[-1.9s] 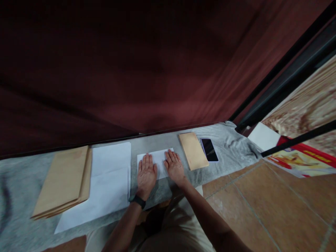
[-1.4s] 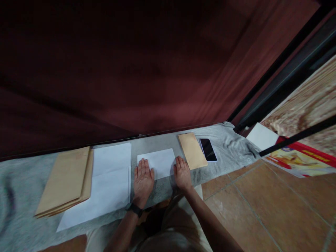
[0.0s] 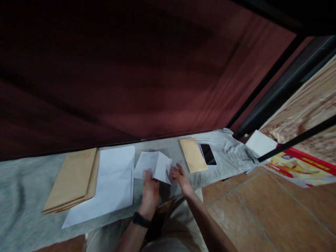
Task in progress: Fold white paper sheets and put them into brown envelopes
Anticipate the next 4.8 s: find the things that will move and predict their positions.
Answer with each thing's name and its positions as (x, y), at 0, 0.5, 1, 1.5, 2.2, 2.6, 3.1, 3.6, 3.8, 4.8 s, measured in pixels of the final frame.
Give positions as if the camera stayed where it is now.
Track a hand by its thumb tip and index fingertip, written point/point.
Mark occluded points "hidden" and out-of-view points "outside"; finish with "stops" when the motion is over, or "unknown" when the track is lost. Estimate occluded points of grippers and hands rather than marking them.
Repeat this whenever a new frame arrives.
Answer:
left hand: (146, 170)/(154, 165) (160, 183)/(161, 185) (163, 182)/(161, 171) (157, 177)/(158, 165) (154, 177)/(151, 166) (158, 172)/(157, 161) (157, 169)/(154, 160) (151, 175)/(146, 164) (158, 182)/(156, 170) (163, 188)/(163, 174)
right hand: (174, 168)/(174, 164) (176, 171)/(176, 163) (176, 173)/(175, 164) (164, 176)/(160, 168) (172, 175)/(173, 165) (169, 170)/(168, 162) (162, 168)/(163, 160) (174, 168)/(175, 159) (169, 178)/(167, 167) (166, 192)/(163, 180)

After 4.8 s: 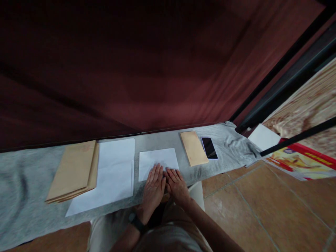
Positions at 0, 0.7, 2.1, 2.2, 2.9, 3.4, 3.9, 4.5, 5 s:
left hand: (163, 180)/(163, 167) (154, 161)/(150, 152) (157, 185)/(148, 172) (156, 188)/(147, 175) (157, 188)/(149, 176) (159, 185)/(153, 173) (160, 170)/(159, 159) (160, 163)/(160, 154) (162, 183)/(164, 172)
right hand: (165, 184)/(163, 173) (168, 183)/(166, 172) (169, 160)/(172, 152) (171, 161)/(174, 152) (175, 163)/(174, 163) (176, 163)/(175, 166) (167, 167)/(164, 158) (164, 170)/(162, 161) (167, 171)/(163, 162)

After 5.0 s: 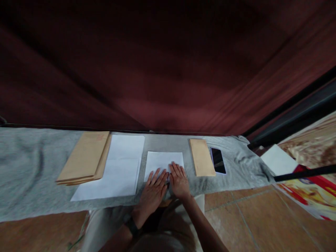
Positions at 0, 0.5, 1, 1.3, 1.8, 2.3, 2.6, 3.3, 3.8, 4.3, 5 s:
left hand: (165, 187)/(169, 176) (167, 193)/(169, 180) (167, 193)/(169, 179) (168, 193)/(169, 179) (165, 181)/(166, 169) (163, 166)/(161, 156) (165, 180)/(163, 168) (161, 192)/(155, 176) (160, 193)/(160, 178) (167, 174)/(164, 162) (162, 167)/(163, 157)
right hand: (172, 175)/(170, 165) (167, 173)/(164, 165) (167, 164)/(165, 156) (170, 176)/(166, 167) (171, 183)/(166, 175) (171, 183)/(167, 175) (171, 183)/(168, 174) (179, 186)/(182, 173) (171, 191)/(172, 178) (174, 191)/(174, 178) (168, 166)/(168, 157)

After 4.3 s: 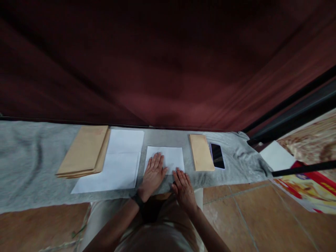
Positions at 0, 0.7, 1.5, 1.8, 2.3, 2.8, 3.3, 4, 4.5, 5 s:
left hand: (166, 168)/(164, 157) (162, 162)/(162, 152) (164, 161)/(165, 152) (162, 166)/(164, 157) (161, 171)/(163, 160) (161, 171)/(163, 161) (158, 171)/(156, 158) (146, 171)/(150, 162) (169, 164)/(173, 156) (155, 172)/(158, 161)
right hand: (173, 185)/(173, 172) (168, 160)/(167, 152) (171, 159)/(172, 151) (176, 163)/(179, 153) (182, 166)/(184, 158) (182, 164)/(184, 162) (185, 158)/(184, 163) (171, 181)/(166, 179) (170, 185)/(164, 177) (170, 187)/(164, 179)

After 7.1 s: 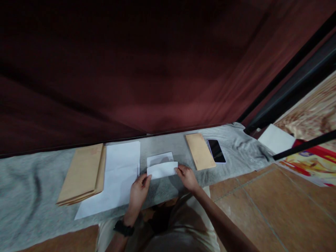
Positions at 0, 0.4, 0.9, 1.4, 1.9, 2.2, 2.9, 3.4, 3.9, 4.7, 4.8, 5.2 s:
left hand: (150, 177)/(150, 178) (149, 170)/(150, 173) (150, 170)/(148, 171) (149, 168)/(147, 169) (149, 167)/(147, 169) (149, 167)/(146, 169) (161, 172)/(161, 160) (158, 171)/(157, 160) (156, 170)/(151, 161) (168, 185)/(157, 173) stops
right hand: (176, 169)/(175, 173) (174, 164)/(174, 166) (174, 162)/(175, 165) (173, 160)/(175, 162) (168, 163)/(168, 157) (163, 170)/(163, 161) (163, 166)/(160, 158) (161, 170)/(160, 161) (171, 167)/(171, 158) stops

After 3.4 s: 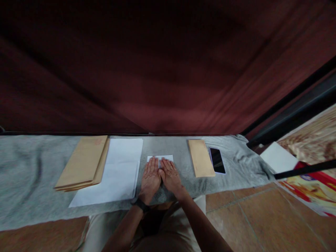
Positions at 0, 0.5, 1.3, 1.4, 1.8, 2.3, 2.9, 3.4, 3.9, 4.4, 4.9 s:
left hand: (157, 172)/(158, 160) (155, 170)/(151, 160) (165, 187)/(156, 173) (164, 187)/(154, 174) (164, 187)/(154, 174) (160, 174)/(158, 162) (159, 169)/(154, 158) (157, 170)/(156, 159) (160, 169)/(155, 159) (160, 169)/(155, 158) (153, 175)/(149, 164)
right hand: (161, 171)/(160, 162) (170, 169)/(171, 160) (171, 170)/(172, 160) (171, 170)/(172, 160) (171, 170)/(172, 160) (163, 175)/(160, 166) (171, 168)/(170, 159) (162, 169)/(159, 161) (169, 167)/(169, 158) (165, 182)/(163, 171) (172, 182)/(171, 171)

